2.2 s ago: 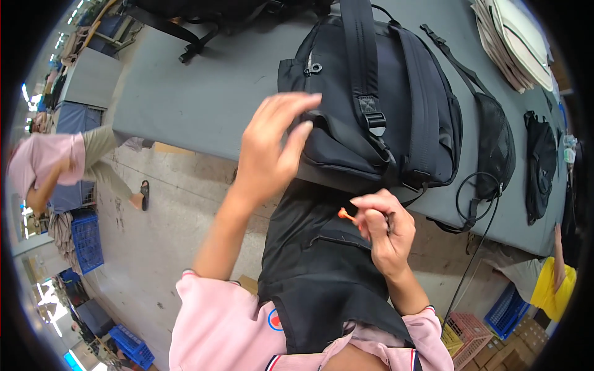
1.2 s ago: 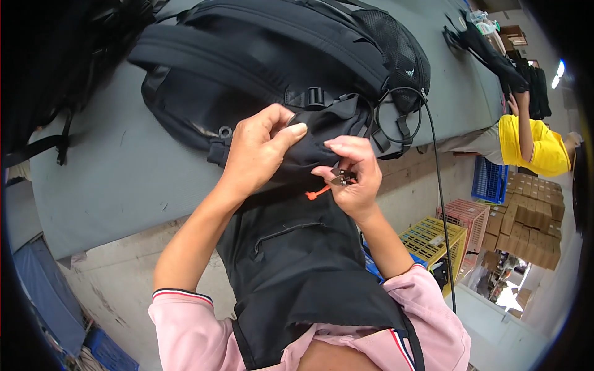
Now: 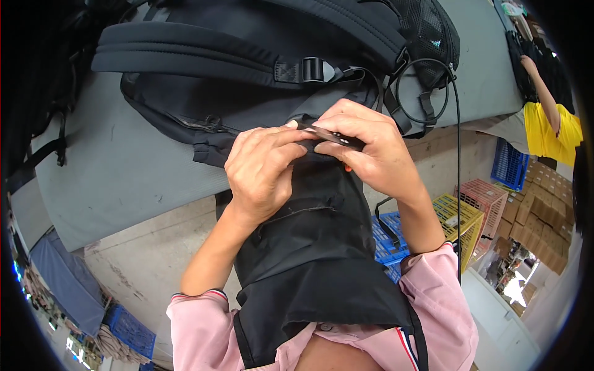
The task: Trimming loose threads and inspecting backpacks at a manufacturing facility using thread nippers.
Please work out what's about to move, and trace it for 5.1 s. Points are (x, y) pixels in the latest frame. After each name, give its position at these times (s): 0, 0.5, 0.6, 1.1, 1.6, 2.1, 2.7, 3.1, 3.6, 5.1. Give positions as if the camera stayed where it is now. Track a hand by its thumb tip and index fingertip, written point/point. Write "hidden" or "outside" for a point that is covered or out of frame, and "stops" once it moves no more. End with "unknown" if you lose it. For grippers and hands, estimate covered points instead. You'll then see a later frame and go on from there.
black backpack with padded shoulder straps: (260, 74) (257, 75) (262, 72) (262, 77) (262, 75) (265, 75) (276, 74) (276, 72) (279, 75) (295, 107)
thread nippers with orange cord: (336, 138) (378, 147) (353, 144) (344, 145) (341, 142) (352, 143) (333, 147) (340, 147) (345, 158) (391, 82)
left hand: (289, 153)/(297, 148) (286, 150)/(291, 148) (287, 149)/(292, 147) (282, 150)/(291, 148) (287, 148)/(292, 148) (279, 153)/(290, 148) (282, 152)/(289, 149) (284, 150)/(289, 149) (283, 151)/(291, 151) (321, 44)/(323, 8)
right hand: (326, 143)/(322, 131) (349, 158)/(355, 145) (348, 155)/(353, 138) (351, 151)/(349, 135) (348, 151)/(346, 135) (355, 151)/(355, 135) (342, 155)/(340, 140) (346, 157)/(350, 141) (353, 162)/(356, 149) (370, 69)/(376, 56)

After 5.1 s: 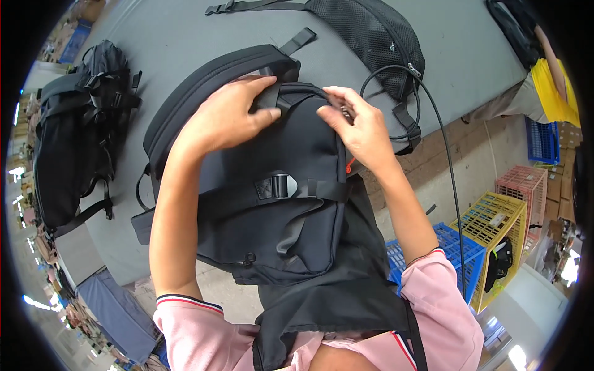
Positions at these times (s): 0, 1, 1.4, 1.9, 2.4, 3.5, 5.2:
black backpack with padded shoulder straps: (251, 172) (255, 195) (260, 193) stops
thread nippers with orange cord: (346, 113) (345, 146) (346, 136) (341, 138) (340, 136) (336, 131) (347, 120)
left hand: (267, 109)/(265, 72) (296, 116)/(284, 134) (296, 115)/(295, 108) (297, 114)/(294, 107) stops
right hand: (318, 111)/(328, 94) (325, 183)/(325, 154) (347, 144)/(346, 124) (351, 145)/(342, 129) (351, 142)/(345, 128) (346, 134)/(340, 121) (350, 130)/(346, 121)

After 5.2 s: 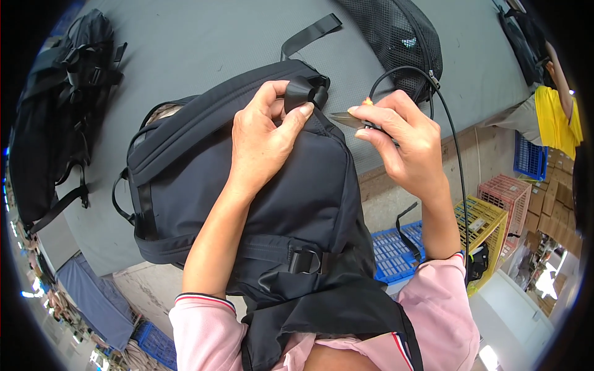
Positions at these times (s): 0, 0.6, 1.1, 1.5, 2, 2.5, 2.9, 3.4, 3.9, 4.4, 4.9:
black backpack with padded shoulder straps: (252, 190) (253, 187) (234, 193) (211, 137) (209, 150) (202, 146) (202, 140) (206, 138) (204, 139) (206, 131) (172, 151)
thread nippers with orange cord: (360, 122) (338, 135) (344, 153) (304, 173) (361, 148) (351, 110) (334, 103) (333, 139) (334, 130) (330, 135) (353, 111)
left hand: (305, 107)/(296, 94) (301, 108)/(294, 96) (258, 96)/(265, 106) (257, 81)/(269, 88) (240, 84)/(258, 85) (286, 82)/(281, 86) (301, 91)/(289, 90) (310, 105)/(290, 104) (309, 103)/(288, 102) (310, 104)/(288, 103) (233, 142)/(241, 113)
right hand: (362, 134)/(360, 124) (352, 141)/(349, 129) (298, 179)/(299, 140) (259, 193)/(267, 149) (338, 137)/(323, 134) (322, 109)/(314, 119) (304, 124)/(309, 107) (329, 147)/(328, 127) (330, 138)/(327, 119) (328, 141)/(323, 123) (330, 106)/(320, 93)

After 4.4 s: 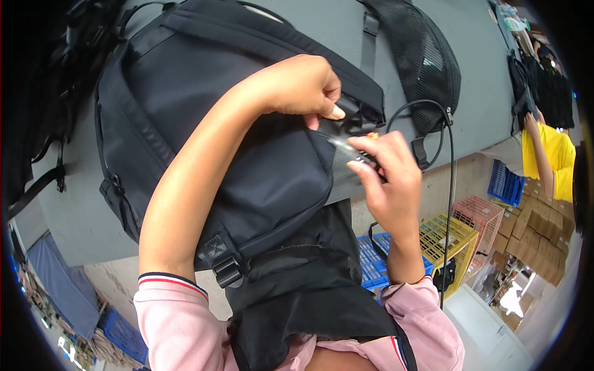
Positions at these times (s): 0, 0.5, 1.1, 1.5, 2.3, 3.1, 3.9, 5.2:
black backpack with padded shoulder straps: (218, 125) (180, 145) (162, 205) (153, 200) (161, 185) (157, 209) (158, 200) (156, 186)
thread nippers with orange cord: (357, 155) (376, 133) (331, 191) (343, 217) (325, 210) (385, 197) (316, 152) (303, 196)
left hand: (337, 117)/(316, 112) (252, 144)/(263, 113) (323, 250)/(278, 213) (276, 233)/(265, 218) (275, 231)/(261, 225) (255, 260)/(253, 235) (301, 253)/(283, 229) (287, 229)/(267, 184)
right hand: (353, 159)/(354, 142) (357, 124)/(348, 108) (301, 215)/(308, 203) (326, 222)/(342, 201) (319, 215)/(325, 200) (335, 192)/(326, 184) (275, 195)/(257, 145) (298, 199)/(305, 188)

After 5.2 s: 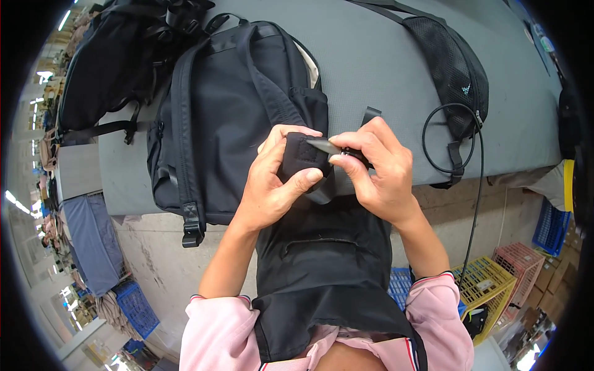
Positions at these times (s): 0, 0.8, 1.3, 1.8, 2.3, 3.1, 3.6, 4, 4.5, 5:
black backpack with padded shoulder straps: (232, 119) (244, 114) (242, 114) (243, 113) (239, 113) (231, 116) stops
thread nippers with orange cord: (340, 151) (355, 157) (361, 105) (370, 91) (366, 113) (346, 134) (349, 137) (360, 141) (337, 161) (346, 144)
left hand: (323, 174)/(315, 142) (255, 166)/(259, 161) (301, 136)/(290, 124) (316, 134)/(316, 97) (327, 132)/(334, 127) (324, 130)/(323, 125) (326, 132)/(325, 128) (322, 126)/(327, 120) (312, 134)/(317, 113) (317, 138)/(325, 127)
right hand: (337, 156)/(341, 142) (354, 138)/(322, 144) (344, 99)/(340, 94) (344, 108)/(341, 96) (360, 112)/(365, 96) (342, 135)/(350, 125) (344, 138)/(352, 129) (343, 141)/(346, 128) (333, 163)/(329, 139) (344, 149)/(341, 131)

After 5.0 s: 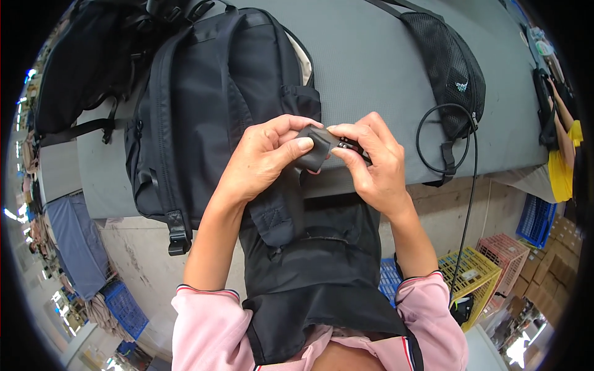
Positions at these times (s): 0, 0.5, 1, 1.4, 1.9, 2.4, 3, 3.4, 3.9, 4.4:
black backpack with padded shoulder straps: (215, 113) (219, 111) (227, 125) (232, 136) (240, 139) (225, 129) (222, 115) (240, 113) outside outside
thread nippers with orange cord: (341, 144) (341, 143) (379, 138) (357, 175) (325, 164) (322, 164) (375, 131) hidden hidden hidden
left hand: (310, 138)/(317, 125) (310, 138)/(317, 125) (207, 131)/(234, 106) (85, 136)/(109, 104) (224, 141)/(231, 105) (256, 163)/(255, 160) (129, 126)/(120, 106) (156, 137)/(152, 123) (124, 83)/(119, 70) (114, 39)/(129, 23)
right hand: (338, 149)/(335, 130) (338, 149)/(338, 129) (367, 139)/(374, 125) (336, 168)/(326, 166) (303, 171)/(288, 156) (300, 171)/(286, 158) (344, 115)/(331, 104) (305, 55)/(319, 61) outside (490, 1)/outside

